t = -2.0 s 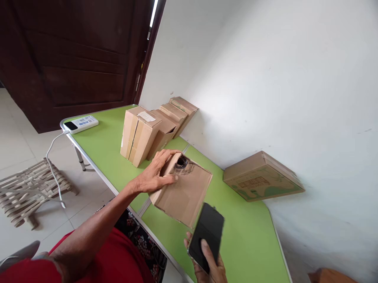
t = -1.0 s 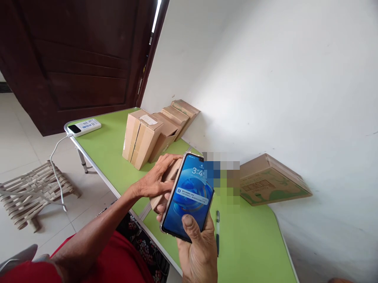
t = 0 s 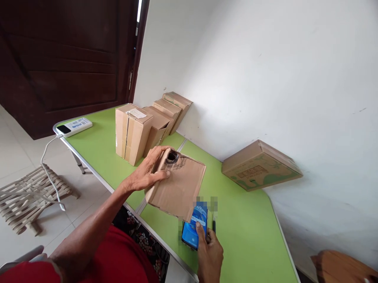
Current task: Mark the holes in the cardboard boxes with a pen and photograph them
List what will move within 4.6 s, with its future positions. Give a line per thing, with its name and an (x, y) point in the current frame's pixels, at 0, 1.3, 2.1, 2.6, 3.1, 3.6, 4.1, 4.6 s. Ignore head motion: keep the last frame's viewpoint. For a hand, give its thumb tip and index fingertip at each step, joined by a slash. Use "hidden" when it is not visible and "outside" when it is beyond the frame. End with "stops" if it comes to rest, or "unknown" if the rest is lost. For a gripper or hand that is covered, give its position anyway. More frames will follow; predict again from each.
plain cardboard box with a hole: (177, 185) (189, 170) (266, 184) (258, 183) stops
taped cardboard box with white label: (133, 134) (133, 134) (133, 134) (133, 134) (132, 138) (131, 187) (161, 179) (146, 205)
left hand: (170, 173)/(173, 152) (164, 177)/(170, 154) (244, 187)/(241, 181) (228, 167)/(226, 135) (120, 117)/(121, 112) (100, 183)/(117, 159) (149, 215)/(139, 160) (112, 196)/(145, 190)
right hand: (198, 221)/(197, 231) (200, 180)/(192, 172) (256, 194)/(264, 192) (233, 189)/(242, 190) (157, 160)/(151, 162) (144, 176)/(129, 178) (133, 208)/(171, 190) (152, 223)/(151, 199)

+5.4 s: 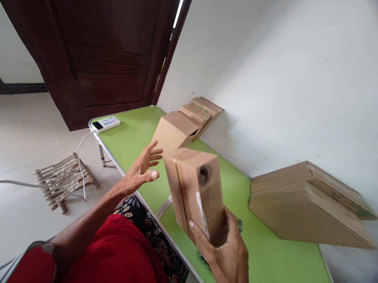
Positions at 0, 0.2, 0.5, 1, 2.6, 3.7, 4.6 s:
black and clear pen: (240, 226) (240, 226) (240, 226) (240, 226) (262, 251) (252, 252) (253, 237)
taped cardboard box with white label: (196, 197) (189, 192) (179, 211) (173, 234) (162, 240) (163, 247) (159, 239)
left hand: (162, 177)/(160, 142) (183, 188)/(170, 144) (193, 194)/(189, 158) (207, 193)/(207, 168) (187, 213)/(185, 179) (189, 219)/(188, 182) (182, 209)/(180, 176)
right hand: (194, 217)/(216, 203) (178, 205)/(206, 201) (194, 201)/(202, 195) (210, 192)/(215, 187) (254, 246)/(258, 261) (211, 218)/(209, 221) (243, 241)/(241, 250)

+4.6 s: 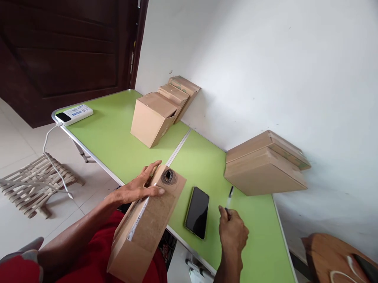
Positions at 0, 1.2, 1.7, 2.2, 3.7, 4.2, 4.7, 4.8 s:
black smartphone: (197, 212) (207, 220) (187, 211) (183, 211) (191, 198) (193, 199) stops
black and clear pen: (229, 201) (220, 215) stops
taped cardboard box with white label: (148, 222) (153, 219) (148, 235) hidden (146, 215) (180, 225) (309, 208) (307, 202)
left hand: (164, 192)/(162, 161) (161, 194)/(159, 161) (170, 208)/(170, 164) unknown
right hand: (222, 206)/(220, 214) (204, 222)/(200, 214) (177, 231)/(176, 200) (173, 230)/(175, 201) (195, 198)/(202, 201) (195, 222)/(218, 225) (255, 199)/(306, 233) (250, 196)/(300, 227)

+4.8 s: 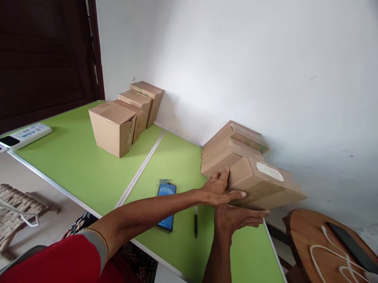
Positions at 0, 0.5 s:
taped cardboard box with white label: (263, 185) (259, 174)
left hand: (253, 197)/(228, 168) (235, 185)/(228, 162)
right hand: (219, 189)/(266, 211) (217, 183)/(256, 198)

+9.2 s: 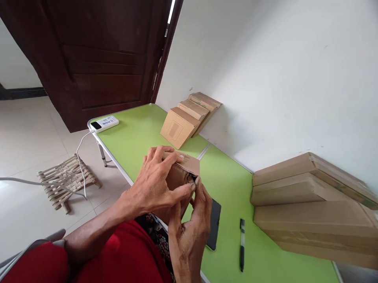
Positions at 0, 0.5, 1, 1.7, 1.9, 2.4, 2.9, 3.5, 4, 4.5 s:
black and clear pen: (242, 245) (242, 245) (242, 245) (242, 245) (242, 245) (251, 248) (318, 266) (306, 261) (353, 277) (239, 233)
small cardboard box with torn corner: (177, 182) (176, 178) (182, 188) (193, 201) (195, 206) stops
left hand: (192, 185)/(186, 165) (174, 178)/(177, 166) (190, 190)/(196, 167) (215, 183)/(212, 169) (217, 188)/(212, 177) (209, 185)/(208, 175) (209, 199)/(207, 176) (209, 200)/(209, 178) (208, 200)/(206, 177) (208, 198)/(206, 176)
right hand: (180, 197)/(196, 178) (168, 195)/(193, 176) (198, 191)/(203, 181) (235, 188)/(221, 198) (268, 228)/(256, 229) (250, 254)/(252, 263) (266, 216)/(266, 220) (247, 214)/(245, 216) (298, 230)/(289, 227) (236, 240)/(232, 246)

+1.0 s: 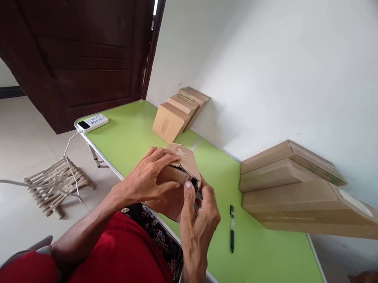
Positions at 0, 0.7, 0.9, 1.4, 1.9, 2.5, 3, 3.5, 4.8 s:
black and clear pen: (232, 229) (232, 229) (232, 229) (240, 231) (291, 241) (282, 237) (320, 246) (229, 219) (231, 220)
small cardboard box with torn corner: (174, 182) (184, 194) (187, 198) (186, 198) (187, 200) (188, 201) (185, 201) (186, 199) (182, 203)
left hand: (181, 184)/(186, 161) (204, 175)/(201, 161) (206, 179)/(201, 169) (199, 177)/(197, 167) (199, 190)/(197, 169) (200, 192)/(199, 170) (198, 191)/(196, 169) (199, 189)/(196, 169) (197, 194)/(195, 170)
right hand: (189, 184)/(194, 174) (222, 177)/(211, 189) (254, 211)/(244, 214) (240, 237)/(242, 245) (250, 201)/(250, 204) (234, 201)/(232, 203) (278, 210)/(270, 208) (228, 226)/(224, 231) unknown

